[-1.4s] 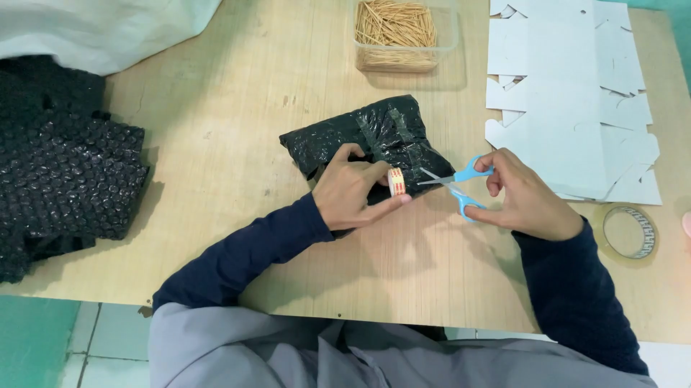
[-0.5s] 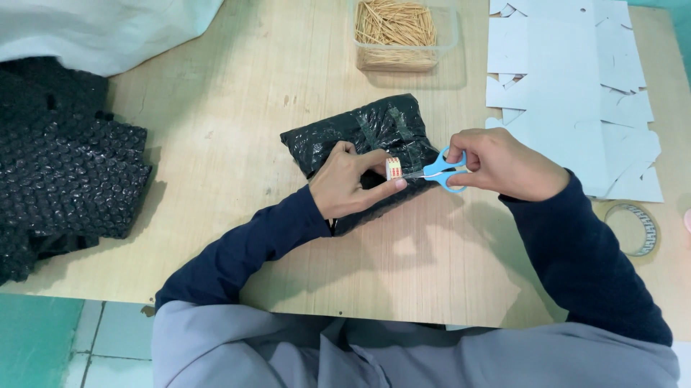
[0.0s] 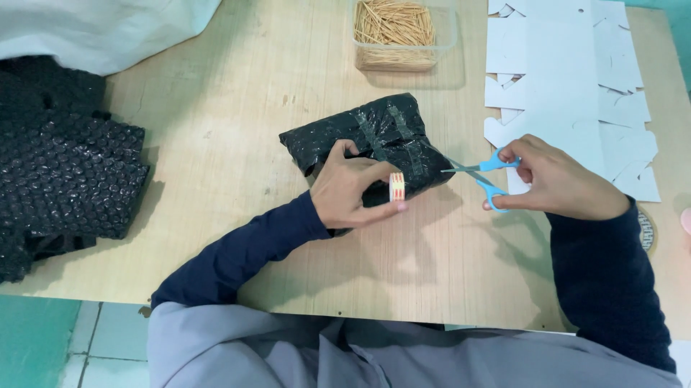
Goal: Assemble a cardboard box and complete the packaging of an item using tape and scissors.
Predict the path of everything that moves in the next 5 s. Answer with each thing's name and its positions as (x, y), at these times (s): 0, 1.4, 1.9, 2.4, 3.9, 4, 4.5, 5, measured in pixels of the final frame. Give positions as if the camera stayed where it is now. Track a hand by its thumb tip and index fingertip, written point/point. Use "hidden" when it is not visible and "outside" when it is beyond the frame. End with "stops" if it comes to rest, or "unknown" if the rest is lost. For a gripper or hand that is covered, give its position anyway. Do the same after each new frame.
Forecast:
small tape roll: (397, 186) (415, 174) (430, 187) (430, 198) (433, 251) (433, 249) (435, 245) (423, 211)
left hand: (406, 205)/(392, 183) (406, 200)/(409, 190) (405, 207)/(405, 209) (411, 209)/(415, 198) (402, 235)/(401, 230) (401, 237)/(399, 229) (391, 235)/(378, 182) (343, 127)/(341, 123)
right hand: (495, 204)/(502, 169) (415, 197)/(419, 160) (427, 204)/(424, 174) (420, 219)/(419, 194) (416, 226)/(408, 240) (415, 222)/(412, 236) (407, 235)/(405, 239) (397, 194)/(391, 197)

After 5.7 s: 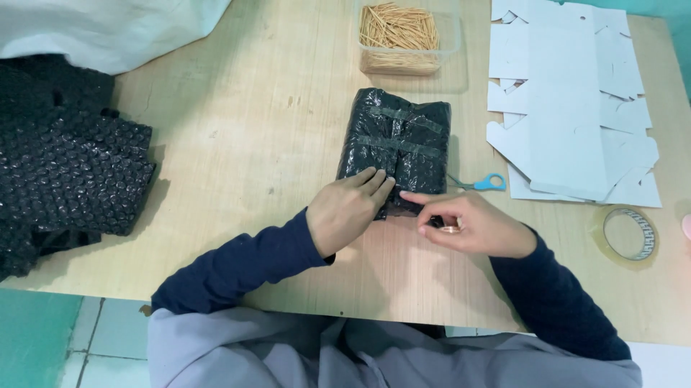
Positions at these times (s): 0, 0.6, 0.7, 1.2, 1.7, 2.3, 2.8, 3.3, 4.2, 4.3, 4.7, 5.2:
small tape roll: (449, 225) (445, 242) (447, 246) (406, 197) hidden hidden (387, 178) (389, 180) (427, 184) (433, 185) (487, 190) (501, 189)
left hand: (377, 198)/(391, 182) (394, 221)/(400, 190) (394, 221)/(402, 193) (396, 230)/(402, 204) (392, 228)/(402, 205) (390, 229)/(399, 209) (388, 226)/(405, 203) (397, 212)/(403, 201) (393, 215)/(408, 198) (393, 216)/(407, 199) (390, 218)/(407, 198) (395, 214)/(406, 197)
right hand: (422, 227)/(418, 231) (417, 245)/(413, 247) (424, 236)/(416, 237) (382, 183)/(385, 190) (361, 174)/(371, 180) (359, 177)/(375, 162) (390, 187)/(377, 159) (398, 185)/(389, 173) (434, 192)/(436, 184) (437, 193)/(444, 185) (495, 188)/(478, 165) (506, 179)/(456, 181)

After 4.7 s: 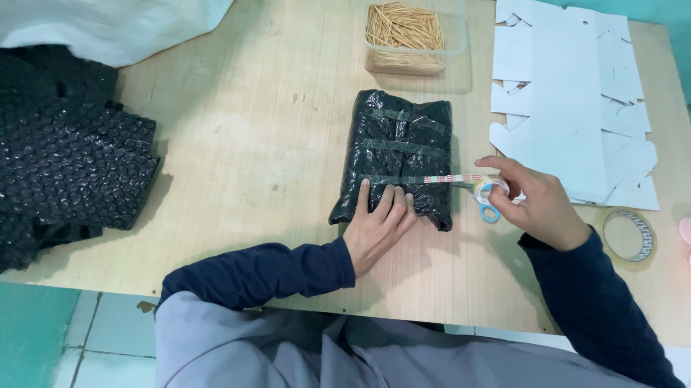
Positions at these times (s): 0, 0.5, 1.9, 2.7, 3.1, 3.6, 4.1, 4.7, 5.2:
black bubble-wrapped package: (396, 157) (396, 157) (397, 156) (380, 139) (373, 136) (371, 134) stops
small tape roll: (491, 190) (505, 189) (486, 193) (433, 200) (433, 200) (402, 194) (369, 208) (362, 201) (361, 200)
blue-handled scissors: (482, 198) (482, 198) (482, 198) (483, 192) (485, 198) (482, 204) (409, 151) (394, 144) (392, 142)
left hand: (392, 217)/(410, 197) (398, 213)/(409, 196) (396, 204)/(423, 185) (347, 171)/(365, 159) (343, 179)/(355, 158) (372, 177)/(376, 163) (345, 148)/(351, 141) (338, 139)/(347, 144) (338, 138)/(347, 144)
right hand: (497, 188)/(481, 166) (509, 180)/(459, 181) (486, 202)/(483, 187) (493, 213)/(506, 199) (498, 220)/(506, 207) (497, 219)/(501, 198) (420, 175)/(433, 137) (411, 160)/(412, 129) (409, 156)/(409, 131)

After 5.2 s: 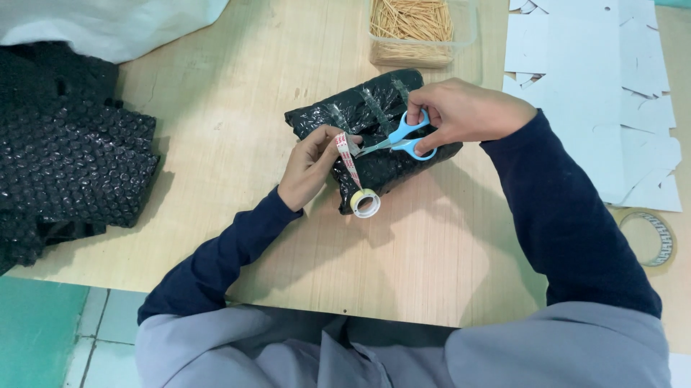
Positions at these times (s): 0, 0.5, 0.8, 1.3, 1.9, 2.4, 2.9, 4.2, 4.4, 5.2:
black bubble-wrapped package: (370, 126) (370, 126) (370, 126) (370, 126) (376, 132) (375, 132) (377, 134) (343, 105) (352, 115) (344, 124)
small tape roll: (365, 203) (363, 201) (367, 207) (383, 211) stops
blue-handled scissors: (398, 140) (400, 141) (420, 145) (478, 167) (476, 160) (470, 154) stops
left hand: (343, 137)/(352, 142) (338, 133)/(353, 143) (346, 145)/(358, 150) (377, 188)/(363, 189) (373, 188)/(370, 150) (374, 219)/(386, 159) (362, 203)/(361, 144) (296, 96)/(311, 110) (303, 108)/(307, 137) (330, 182)/(308, 103)
right hand: (417, 154)/(417, 128) (418, 152)/(422, 135) (434, 175)/(446, 136) (483, 197)/(496, 171) (489, 155)/(498, 141) (428, 190)/(449, 144) (430, 186)/(454, 143) (402, 154)/(408, 116) (410, 157)/(410, 130) (395, 175)/(398, 119)

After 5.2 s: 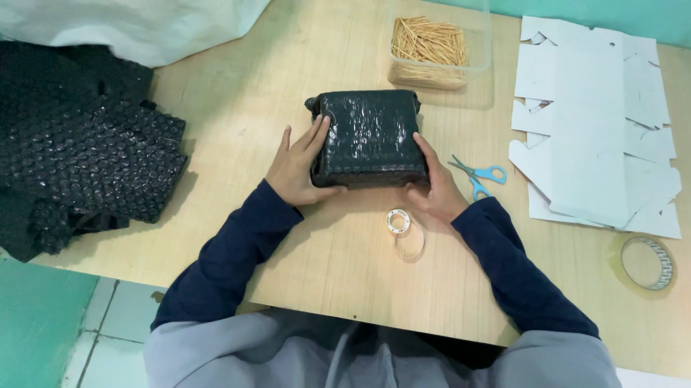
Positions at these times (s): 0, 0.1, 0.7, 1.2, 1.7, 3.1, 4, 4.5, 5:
black bubble-wrapped package: (367, 137) (358, 128) (311, 42) (302, 9) stops
small tape roll: (398, 221) (398, 221) (398, 221) (398, 221) (398, 221) (397, 200) (574, 260) (598, 257) (598, 257)
left hand: (347, 191)/(332, 115) (327, 178)/(319, 107) (283, 79)/(259, 57) (273, 41)/(252, 35) (267, 45)/(243, 34) (405, 213)/(396, 193) (524, 269)/(548, 235) (565, 279)/(586, 237) (484, 197)/(477, 144)
right hand: (409, 188)/(415, 135) (395, 181)/(403, 130) (337, 88)/(348, 42) (332, 53)/(346, 30) (337, 60)/(358, 25) (397, 242)/(399, 195) (558, 262)/(581, 257) (579, 255)/(626, 246) (485, 242)/(505, 216)

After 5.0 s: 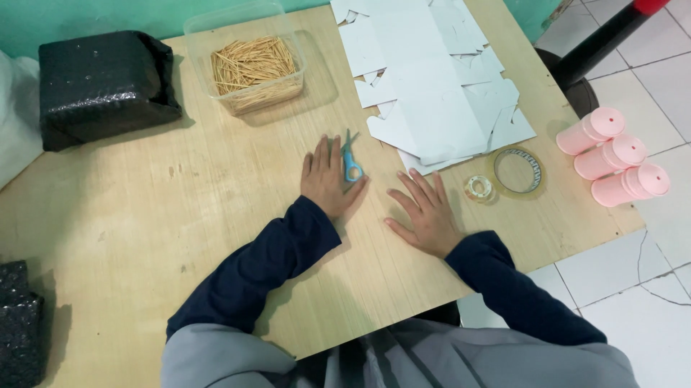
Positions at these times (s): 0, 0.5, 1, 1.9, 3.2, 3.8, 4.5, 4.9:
blue-handled scissors: (350, 160) (328, 165) (333, 181) (462, 220) (515, 216) (515, 216) (515, 216) hidden
flat white cardboard box blank: (428, 67) (428, 67) (428, 67) (428, 67) (428, 67) (447, 33) (486, 27) (504, 33)
left hand: (368, 181)/(338, 138) (323, 194)/(314, 172) (340, 214)/(343, 198) (436, 234)/(431, 226) (403, 148)/(406, 127) (395, 125)/(355, 87) (404, 139)/(391, 100) (412, 126)/(386, 93)
right hand: (385, 221)/(389, 191) (338, 184)/(331, 162) (331, 196)/(326, 175) (454, 226)/(453, 207) (413, 156)/(419, 121) (491, 131)/(496, 104) (527, 136)/(532, 113) (554, 147)/(570, 123)

